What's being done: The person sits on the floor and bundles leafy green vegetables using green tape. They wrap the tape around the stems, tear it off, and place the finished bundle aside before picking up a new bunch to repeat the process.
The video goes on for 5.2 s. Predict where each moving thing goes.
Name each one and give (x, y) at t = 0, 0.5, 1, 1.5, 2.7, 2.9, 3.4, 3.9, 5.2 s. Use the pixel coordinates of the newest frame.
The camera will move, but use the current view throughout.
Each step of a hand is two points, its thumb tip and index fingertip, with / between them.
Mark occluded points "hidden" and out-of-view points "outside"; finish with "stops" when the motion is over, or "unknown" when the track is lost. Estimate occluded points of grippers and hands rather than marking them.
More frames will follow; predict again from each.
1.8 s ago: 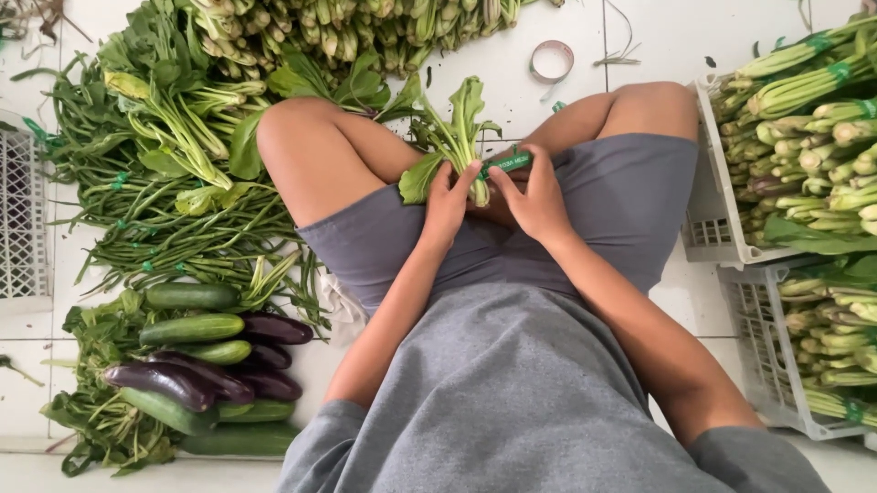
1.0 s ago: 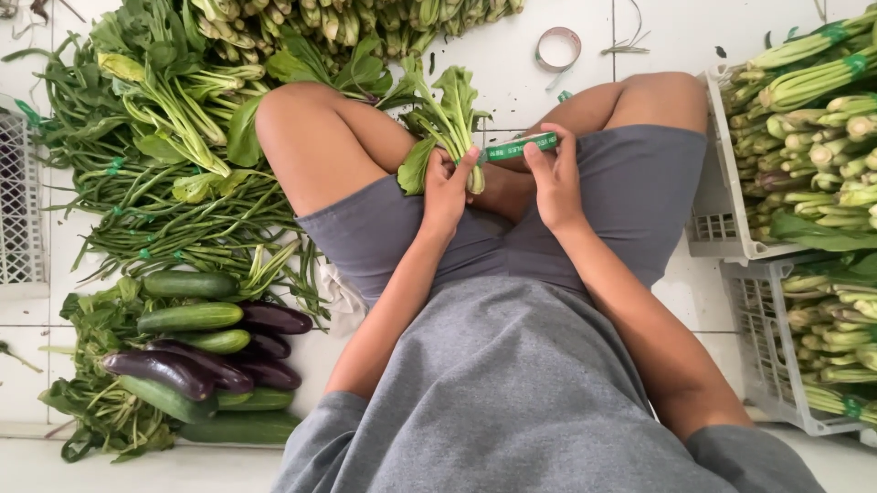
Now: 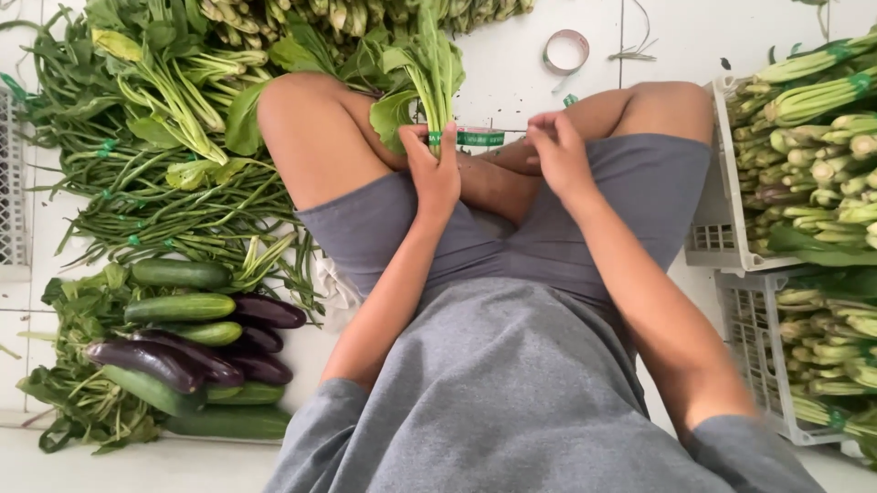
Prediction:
bunch of leafy greens: (429, 85) (407, 66) (392, 58) (367, 34) (407, 26) (400, 42) (401, 43) (396, 30) (417, 19)
green tape roll: (478, 138) (456, 89) (452, 46) (383, 15) (443, 12) (444, 14) (449, 51) (430, 8) outside
scissors: hidden hidden hidden hidden hidden (496, 85) (501, 100) (502, 79) (445, 132)
left hand: (444, 125)/(429, 130) (409, 81)/(400, 89) (398, 79)/(391, 85) (377, 72)/(371, 81) (425, 74)/(411, 78) (419, 74)/(404, 81) (415, 80)/(401, 88) (406, 72)/(399, 81) (410, 66)/(407, 74)
right hand: (530, 129)/(531, 124) (521, 79)/(518, 79) (472, 71)/(470, 68) (550, 44)/(546, 43) (540, 134)/(543, 129) (520, 121)/(513, 105) (521, 134)/(522, 110) (503, 99)/(512, 95) (439, 158)/(443, 137)

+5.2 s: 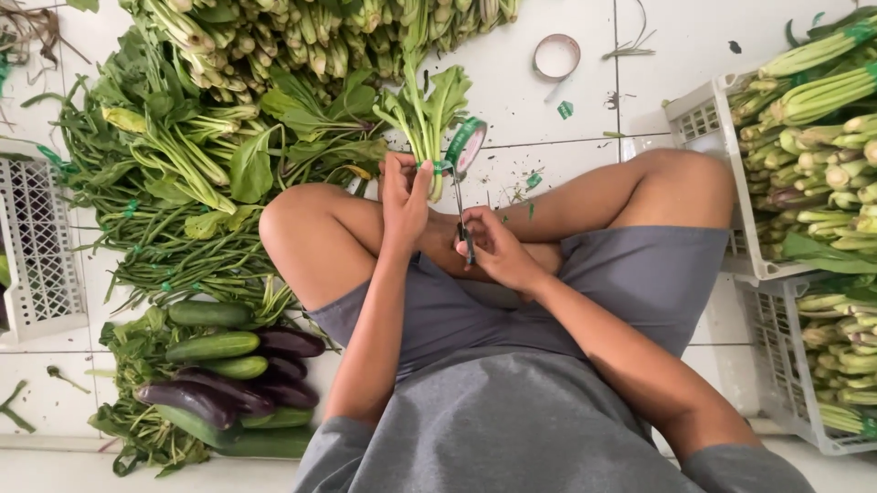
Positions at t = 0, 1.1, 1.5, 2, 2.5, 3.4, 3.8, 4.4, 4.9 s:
bunch of leafy greens: (425, 116) (433, 131) (441, 130) (430, 132) (449, 132) (496, 128) (576, 145) (871, 178) outside
green tape roll: (466, 145) (478, 192) (496, 185) (464, 189) stops
scissors: (462, 219) (462, 230) (465, 218) (467, 218) (497, 191) (490, 185) stops
left hand: (423, 164)/(420, 168) (422, 169)/(427, 172) (429, 173)/(433, 175) (422, 164)/(427, 166) (416, 166)/(427, 168) (491, 205)/(471, 197) (520, 219)/(503, 192) (707, 250)/(729, 214) outside
right hand: (458, 243)/(461, 219) (456, 244)/(457, 224) (461, 229)/(458, 224) (462, 230)/(471, 218) (497, 203)/(507, 206) (510, 180)/(497, 163) (516, 173)/(539, 164) (766, 238)/(829, 205) outside

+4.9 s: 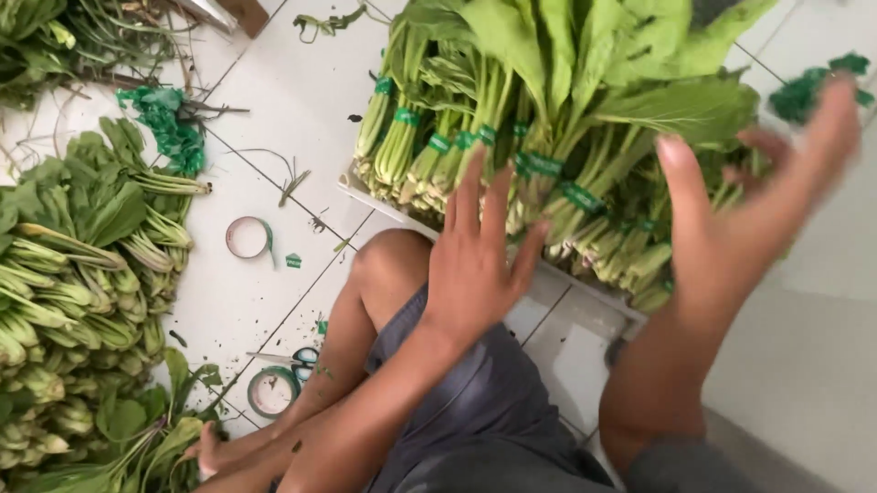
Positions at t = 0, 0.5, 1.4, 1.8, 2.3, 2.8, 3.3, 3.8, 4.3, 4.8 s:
bunch of leafy greens with yellow flower: hidden hidden outside outside outside outside outside outside outside (159, 379)
left hand: (544, 224)/(507, 165) (368, 403)/(348, 383) (77, 487)/outside outside outside outside outside outside outside/(140, 480) (327, 348)/(295, 326)
right hand: (659, 137)/(841, 89) (358, 376)/(354, 360) outside outside outside outside outside outside outside/(126, 491) (297, 386)/(278, 350)

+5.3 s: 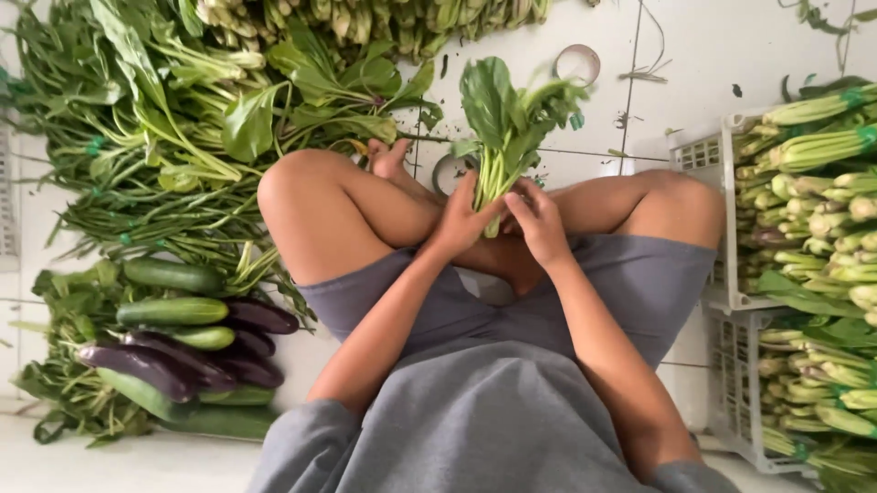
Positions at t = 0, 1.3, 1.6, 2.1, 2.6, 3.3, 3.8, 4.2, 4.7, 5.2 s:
green tape roll: (451, 175) (451, 175) (451, 175) hidden hidden (438, 178) (436, 170) (443, 166) (481, 174) (483, 173)
bunch of leafy greens with yellow flower: (507, 137) (411, 79) (87, 65) (201, 25) (428, 127) (388, 128) (395, 117) (400, 116) (450, 151) (462, 149)
left hand: (506, 191)/(492, 184) (424, 166)/(406, 148) (213, 136)/(180, 111) (196, 103)/(203, 92) (447, 165)/(449, 162) (430, 144)/(418, 143) (424, 147)/(417, 151) (434, 152)/(417, 158) (474, 196)/(455, 185) (492, 195)/(463, 184)
right hand: (511, 195)/(506, 184) (433, 176)/(449, 130) (222, 140)/(236, 103) (275, 99)/(278, 53) (452, 185)/(464, 140) (455, 194)/(459, 177) (460, 179)/(465, 164) (447, 177)/(454, 163) (518, 185)/(512, 177) (501, 193)/(495, 185)

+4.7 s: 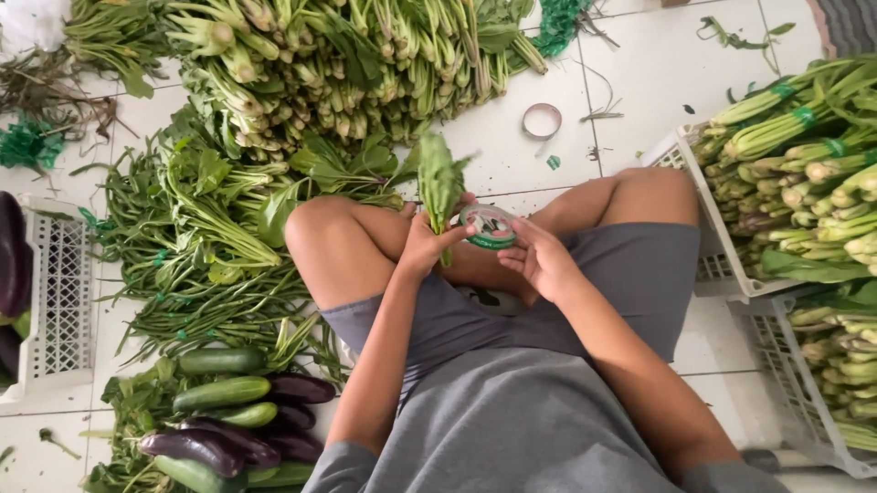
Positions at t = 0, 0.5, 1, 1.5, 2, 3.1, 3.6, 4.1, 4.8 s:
green tape roll: (486, 226) (490, 225) (492, 229) (492, 231) (496, 251) (495, 243) (492, 239) (487, 244) (499, 245)
bunch of leafy greens with yellow flower: (438, 189) (446, 186) (451, 197) (463, 193) (474, 204) (472, 203) (478, 203) (474, 201) (480, 207)
left hand: (473, 232)/(456, 227) (489, 230)/(464, 227) (477, 221)/(472, 218) (491, 226)/(471, 236) (494, 229)/(471, 251) (495, 233)/(480, 242) (492, 228)/(487, 242) (491, 227)/(477, 239) (499, 237)/(475, 248)
right hand: (514, 223)/(510, 219) (500, 231)/(496, 229) (509, 229)/(493, 243) (497, 246)/(502, 230) (489, 249)/(502, 243) (518, 246)/(513, 227) (485, 258)/(499, 218) (492, 249)/(502, 227) (513, 230)/(509, 229)

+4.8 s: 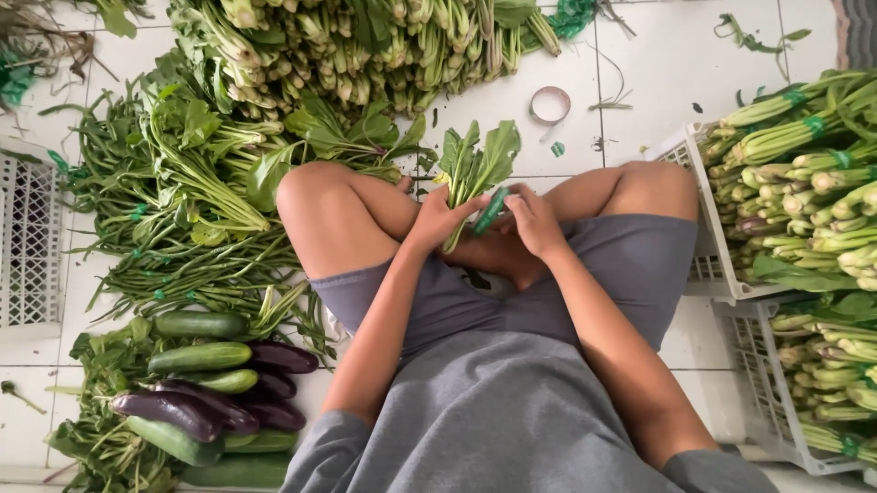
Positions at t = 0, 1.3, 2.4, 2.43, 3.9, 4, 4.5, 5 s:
green tape roll: (491, 211) (489, 218) (495, 215) (496, 214) (502, 186) (498, 187) (487, 192) (488, 194)
bunch of leafy greens with yellow flower: (473, 168) (483, 177) (482, 180) (483, 180) (447, 159) stops
left hand: (492, 202)/(465, 213) (494, 218)/(469, 213) (489, 220)/(471, 212) (489, 220)/(471, 212) (479, 186)/(460, 181) (479, 188)/(461, 179) (480, 194)/(456, 180) (479, 195)/(455, 184)
right hand: (506, 196)/(502, 195) (504, 199)/(510, 190) (489, 216)/(506, 204) (486, 219)/(505, 202) (520, 182)/(512, 165) (523, 183)/(507, 166) (490, 198)/(488, 179) (503, 200)/(491, 191)

